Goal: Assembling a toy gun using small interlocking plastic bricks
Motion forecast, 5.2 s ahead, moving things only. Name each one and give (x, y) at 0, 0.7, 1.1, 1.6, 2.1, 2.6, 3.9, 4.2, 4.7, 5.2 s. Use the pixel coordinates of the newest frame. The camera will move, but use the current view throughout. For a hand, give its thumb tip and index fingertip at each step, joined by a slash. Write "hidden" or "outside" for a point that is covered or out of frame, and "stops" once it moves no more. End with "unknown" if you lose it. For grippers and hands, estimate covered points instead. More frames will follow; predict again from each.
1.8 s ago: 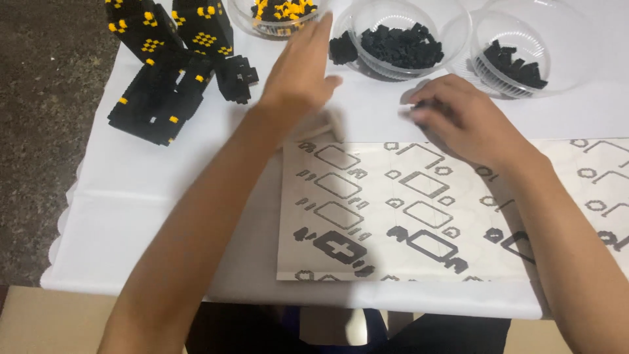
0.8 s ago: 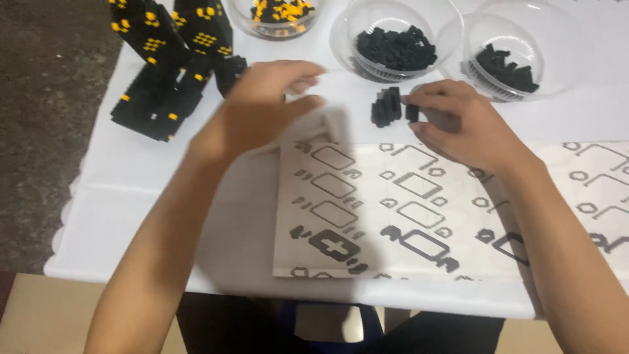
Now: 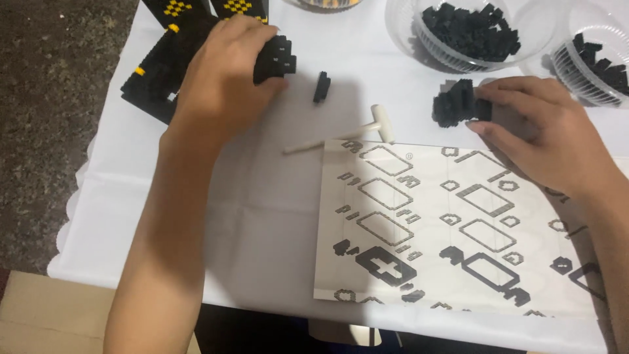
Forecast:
rounded black brick assembly: (272, 58) (278, 79) (240, 100) stops
tiny black brick: hidden hidden hidden hidden hidden hidden hidden (388, 18) (403, 34) (492, 92)
left hand: (278, 82)/(270, 32) (284, 108)/(281, 69) (300, 44)/(299, 15) (473, 14)/(510, 15) (470, 38)/(494, 29) (484, 22)/(506, 19) (387, 32)/outside (398, 34)/outside (409, 49)/(410, 9) (475, 111)/(494, 73)
right hand: (477, 131)/(480, 93) (477, 131)/(480, 93) (510, 104)/(504, 86) (538, 92)/(523, 95) (528, 93)/(519, 95) (524, 94)/(515, 97) (534, 78)/(523, 99) (547, 73)/(532, 91) (549, 73)/(534, 98) (497, 123)/(493, 100)

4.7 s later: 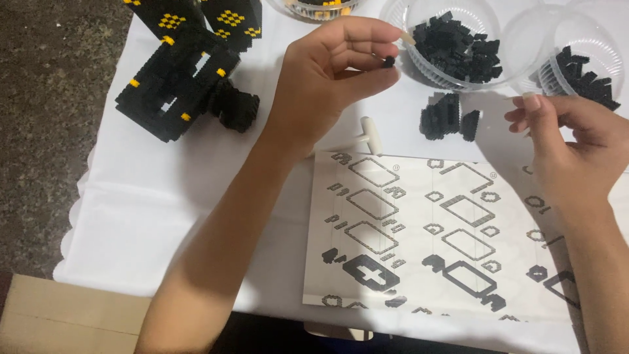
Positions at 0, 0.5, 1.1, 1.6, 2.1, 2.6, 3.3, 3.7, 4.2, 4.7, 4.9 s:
tiny black brick: (388, 62) (475, 116) outside outside (530, 103) (486, 125) (469, 140) stops
tiny black brick: hidden hidden hidden hidden (360, 53) (401, 77) (455, 130) (463, 144) stops
left hand: (394, 76)/(395, 40) (458, 134)/(475, 100) (571, 47)/(592, 57) (599, 60)/outside (371, 68)/(384, 64) (421, 91)/(422, 79) (448, 133)/(462, 113) (456, 150)/(478, 126) (459, 148)/(460, 126) (460, 147)/(458, 126) (460, 147)/(457, 130)
right hand: (534, 91)/(520, 115) (480, 144)/(475, 123) outside outside (538, 100)/(530, 87) (491, 130)/(483, 114) (476, 145)/(470, 135) (475, 143)/(472, 131) (476, 144)/(473, 125) stops

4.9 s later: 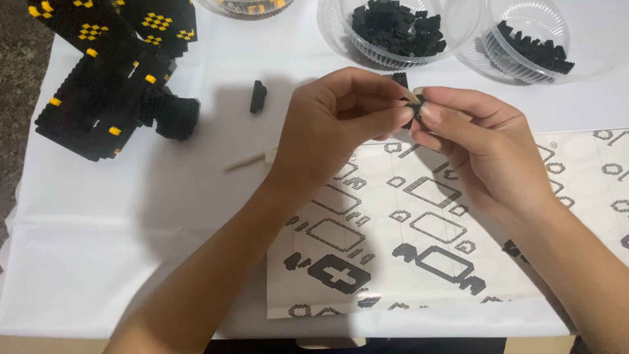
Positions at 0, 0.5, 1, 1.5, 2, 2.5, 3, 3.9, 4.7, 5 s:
tiny black brick: (417, 110) (417, 110) (415, 113) (412, 114) (409, 114) (411, 114) (399, 120) (399, 121) (399, 127) (396, 130)
left hand: (407, 116)/(402, 98) (403, 116)/(399, 92) (404, 118)/(398, 92) (402, 115)/(400, 89) (401, 116)/(396, 85) (400, 115)/(395, 85) (390, 119)/(393, 91) (392, 120)/(394, 91) (394, 128)/(394, 94) (392, 130)/(393, 96)
right hand: (429, 114)/(426, 96) (430, 115)/(425, 95) (430, 117)/(424, 94) (423, 118)/(419, 97) (420, 119)/(414, 94) (419, 118)/(413, 98) (407, 125)/(397, 106) stops

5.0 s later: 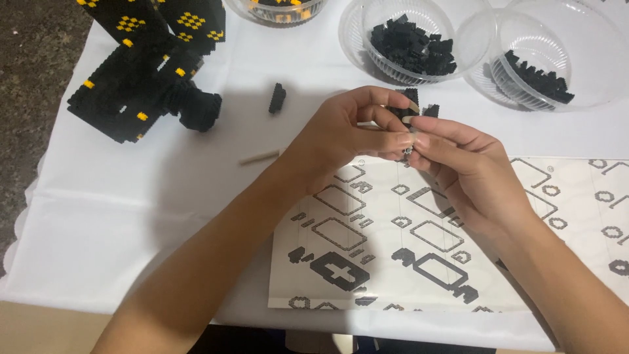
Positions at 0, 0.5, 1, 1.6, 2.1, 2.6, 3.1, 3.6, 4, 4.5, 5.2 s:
tiny black brick: (411, 141) (407, 145) (405, 147) (403, 150) (399, 154) (401, 156) (402, 149) (407, 143) (407, 144) (406, 145) (411, 145)
left hand: (410, 140)/(411, 109) (400, 146)/(409, 110) (402, 145)/(412, 112) (398, 150)/(408, 122) (403, 154)/(398, 135) (394, 157)/(396, 137) (405, 154)/(402, 134) (405, 148)/(406, 126) (407, 149)/(409, 126) (403, 151)/(408, 125) (400, 148)/(398, 122)
right hand: (419, 141)/(415, 123) (413, 144)/(408, 127) (410, 146)/(406, 132) (408, 149)/(403, 133) (404, 154)/(401, 137) (404, 159)/(401, 141) (406, 151)/(403, 135) (411, 144)/(404, 126) (413, 144)/(410, 127) (412, 145)/(408, 132) (422, 145)/(416, 124)

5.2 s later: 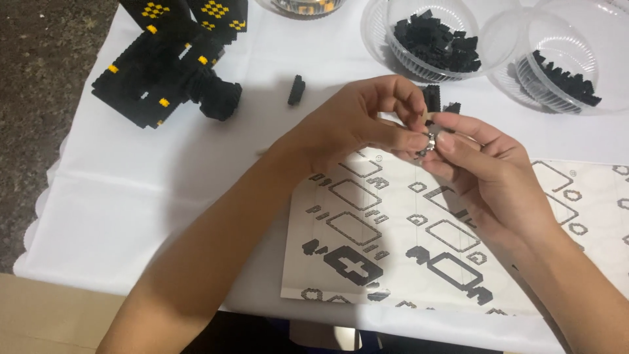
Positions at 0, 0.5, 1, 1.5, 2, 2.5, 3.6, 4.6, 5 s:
small white plastic mallet: (261, 152) (261, 152) (261, 152) (261, 152) (261, 152) (261, 152) (261, 152) (345, 125) (364, 111)
tiny black brick: (431, 142) (434, 139) (435, 138) (434, 139) (432, 141) (431, 141) (428, 150) (391, 170) (392, 170)
left hand: (422, 143)/(421, 117) (426, 138)/(435, 106) (429, 140)/(436, 107) (429, 139)/(439, 106) (428, 141)/(439, 106) (428, 141)/(435, 105) (427, 147)/(431, 117) (348, 129)/(343, 117) (332, 111)/(340, 108)
right hand: (442, 142)/(436, 121) (444, 139)/(439, 115) (444, 141)/(439, 116) (443, 141)/(436, 118) (441, 142)/(435, 117) (439, 143)/(433, 117) (436, 144)/(431, 120) (397, 163)/(391, 163) (391, 183)/(393, 142)

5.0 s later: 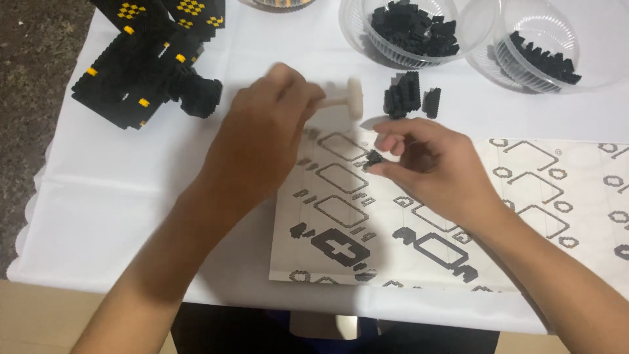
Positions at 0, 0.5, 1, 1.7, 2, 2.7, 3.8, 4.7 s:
small white plastic mallet: (336, 100) (374, 139) (362, 134) (376, 152) (361, 167) (362, 123) hidden hidden
tiny black brick: (374, 158) (371, 160) (373, 161) (378, 163) (377, 168) (376, 164) outside outside
left hand: (308, 103)/(317, 100) (332, 177)/(354, 138) (319, 179)/(340, 140) (324, 184)/(349, 147) (316, 193)/(343, 160) (318, 141)/(343, 114) (519, 45)/(547, 49) (531, 11)/outside
right hand: (373, 172)/(372, 130) (372, 169)/(378, 146) (380, 173)/(379, 120) (383, 174)/(376, 116) (380, 175)/(374, 118) (380, 176)/(377, 119) outside (628, 18)/outside

